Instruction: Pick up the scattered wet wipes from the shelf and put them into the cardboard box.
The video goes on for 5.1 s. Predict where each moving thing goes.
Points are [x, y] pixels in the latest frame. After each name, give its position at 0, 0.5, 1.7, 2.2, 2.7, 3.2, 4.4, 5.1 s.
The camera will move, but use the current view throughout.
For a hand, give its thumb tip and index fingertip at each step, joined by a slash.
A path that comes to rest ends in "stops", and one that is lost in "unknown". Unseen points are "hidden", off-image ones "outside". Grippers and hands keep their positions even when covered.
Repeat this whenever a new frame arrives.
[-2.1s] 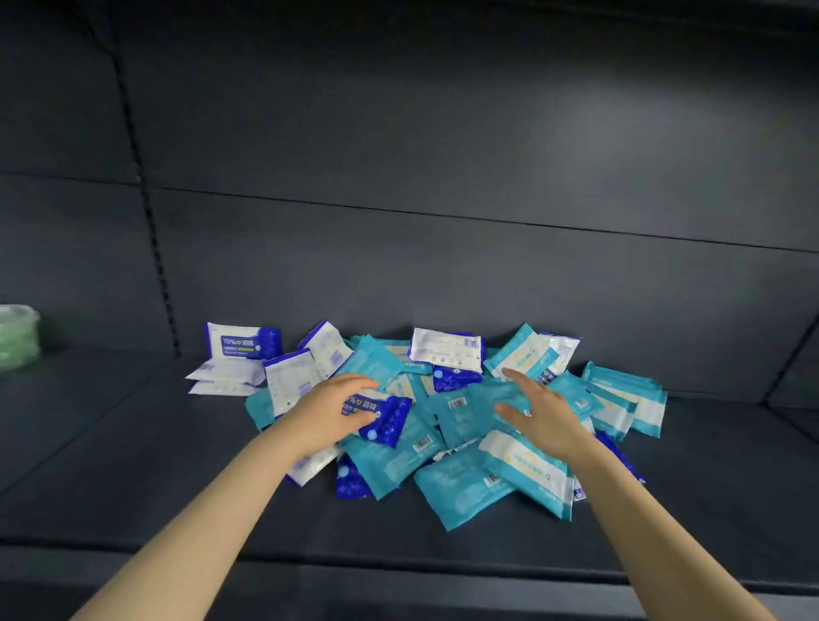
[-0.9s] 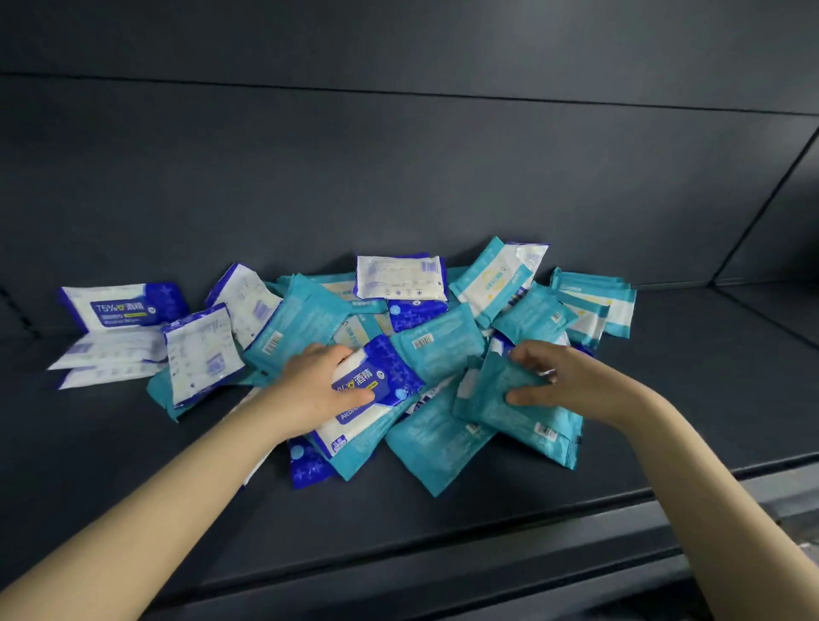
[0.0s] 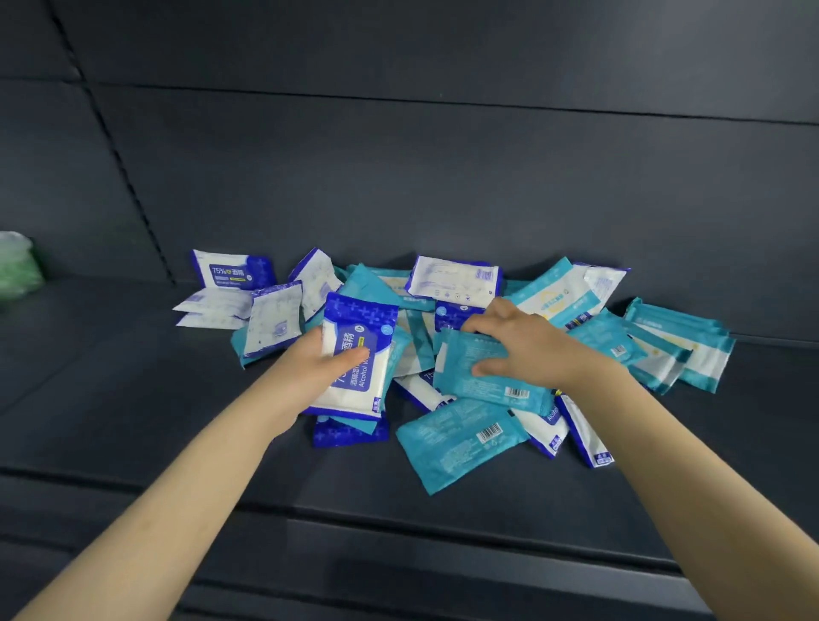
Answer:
blue-and-white and teal wipe packs: [352, 359] [327, 351] outside outside outside hidden hidden hidden
stack of teal wipe packs: [490, 371] [544, 328] outside outside outside stops
teal and blue wipe packs: [461, 442] [461, 442] [461, 442] hidden hidden hidden [450, 436] [439, 435]
left hand: [372, 346]/[356, 337] [365, 321]/[362, 320] outside outside outside outside [302, 379]/[304, 358] [302, 426]/[266, 383]
right hand: [469, 368]/[459, 328] [548, 316]/[585, 278] outside outside outside outside [457, 436]/[490, 410] [438, 440]/[466, 397]

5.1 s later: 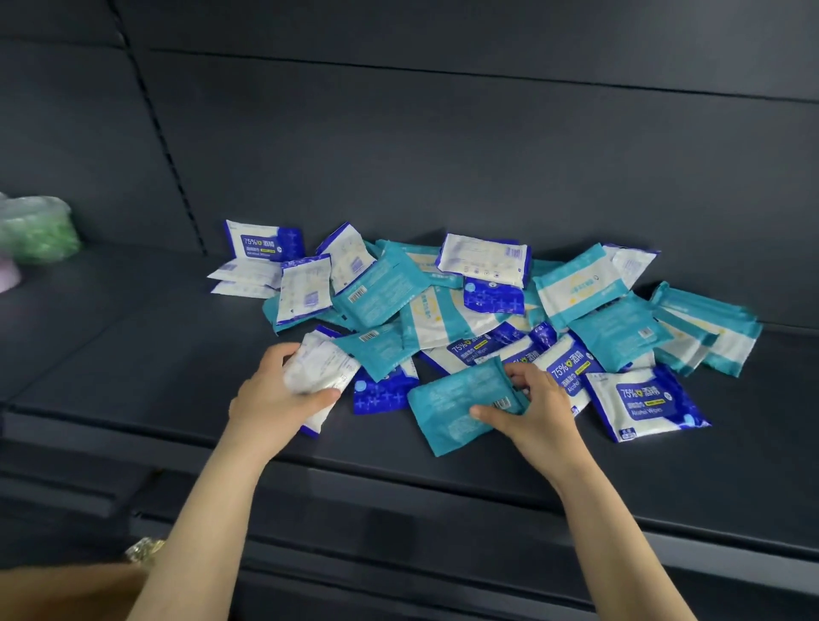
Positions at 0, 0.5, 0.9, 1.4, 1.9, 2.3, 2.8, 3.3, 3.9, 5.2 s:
white, teal and blue wipe packs: [320, 375] [375, 348] [398, 350] [396, 368] [410, 360] [408, 364] [309, 366] [345, 370] outside outside
teal and blue wipe packs: [466, 405] [595, 382] [606, 395] [573, 382] [532, 371] [546, 367] [513, 375] [618, 497] outside outside
left hand: [338, 389]/[302, 348] [362, 349]/[352, 333] [392, 349]/[367, 329] [389, 363]/[368, 365] [405, 356]/[376, 344] [400, 359]/[378, 344] [311, 363]/[297, 333] [341, 364]/[354, 356] outside outside
right hand: [467, 408]/[494, 370] [621, 379]/[656, 376] [637, 396]/[685, 396] [603, 385]/[621, 381] [566, 364]/[603, 354] [572, 371]/[623, 357] [493, 364]/[502, 347] [593, 498]/[574, 473] outside outside

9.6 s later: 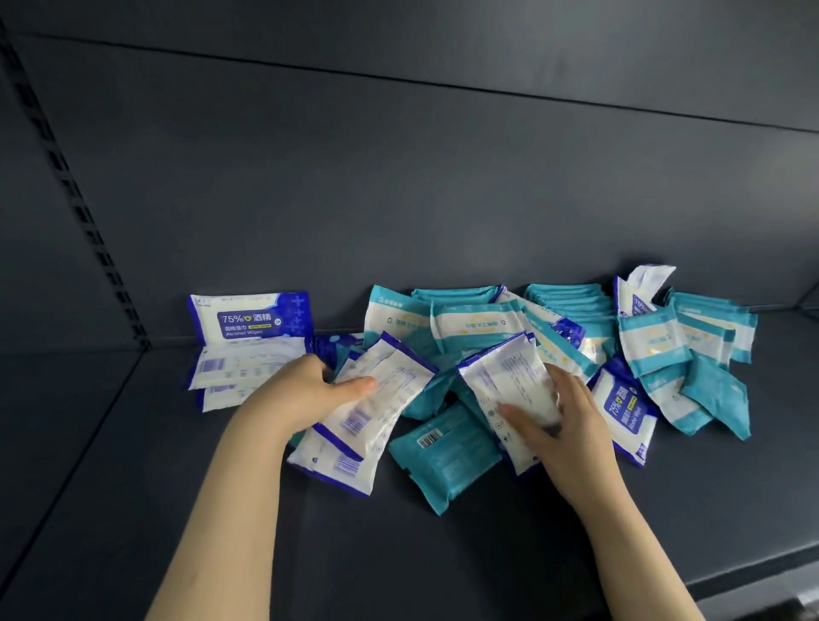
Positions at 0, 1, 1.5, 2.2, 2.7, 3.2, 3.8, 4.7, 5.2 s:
bunch of mostly white wipe packs: [369, 405] outside outside outside outside outside outside hidden hidden
bunch of white and blue wipe packs: [514, 397] outside outside outside outside outside outside hidden hidden
left hand: [376, 376]/[332, 376] outside/[799, 561] outside outside outside outside outside [419, 409]/[391, 386] [302, 303]/[287, 267]
right hand: [501, 409]/[529, 365] outside outside outside outside outside outside [632, 343]/[607, 337] [486, 322]/[474, 314]

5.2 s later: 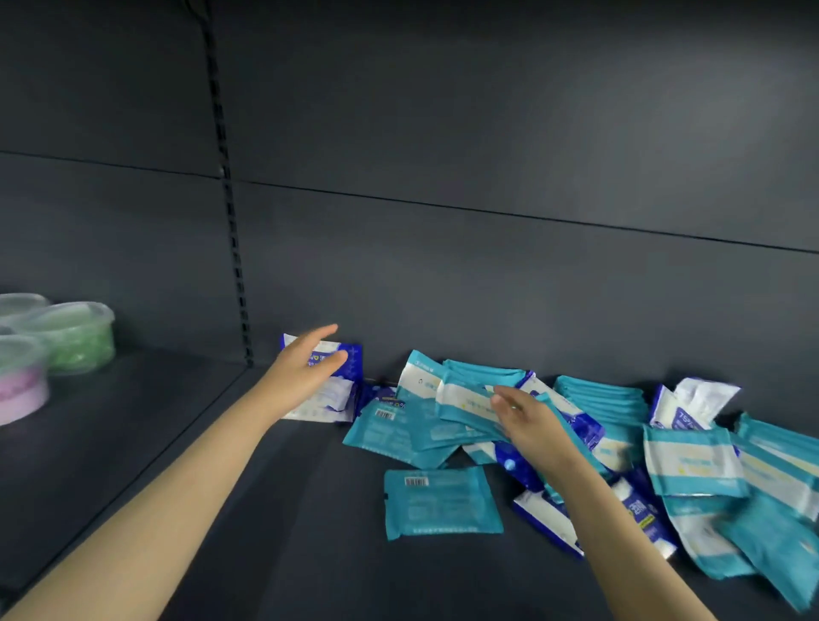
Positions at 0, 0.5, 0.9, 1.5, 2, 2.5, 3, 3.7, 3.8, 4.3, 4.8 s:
stack of white wipe packs: [324, 382] [317, 400] [311, 410] [305, 415] [296, 404] [312, 393] [330, 403] [572, 616] outside outside outside
stack of teal white-striped wipe packs: [473, 403] [453, 438] [439, 444] [383, 427] [383, 410] [423, 496] [438, 525] outside outside hidden hidden
left hand: [343, 349]/[342, 323] [325, 364]/[334, 378] [317, 387]/[331, 380] [317, 394]/[299, 389] [312, 380]/[300, 387] [319, 368]/[321, 389] [332, 382]/[336, 391] [560, 555]/[556, 541] outside outside outside
right hand: [491, 396]/[489, 389] [434, 432]/[453, 403] [414, 436]/[440, 409] [363, 423]/[393, 406] [366, 404]/[402, 393] [413, 495]/[416, 471] [421, 516]/[436, 499] outside outside unknown

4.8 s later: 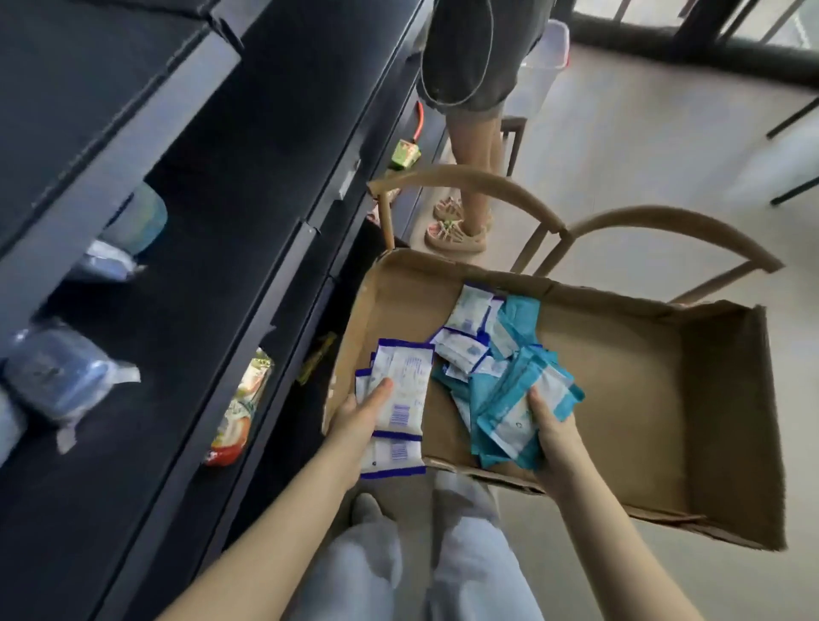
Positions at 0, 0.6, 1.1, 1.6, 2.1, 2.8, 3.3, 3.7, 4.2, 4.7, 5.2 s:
stack of white wipe packs: [397, 403] [484, 339] [484, 339] hidden hidden hidden hidden hidden hidden hidden hidden
stack of teal white-striped wipe packs: [526, 406] [531, 328] [521, 319] [527, 458] hidden hidden hidden hidden hidden hidden hidden
left hand: [393, 380]/[391, 385] [476, 343]/[468, 346] [448, 345]/[445, 351] [99, 565]/[134, 525] unknown
right hand: [526, 386]/[528, 377] [527, 314]/[530, 321] [528, 304]/[528, 314] [334, 412]/[331, 398] unknown

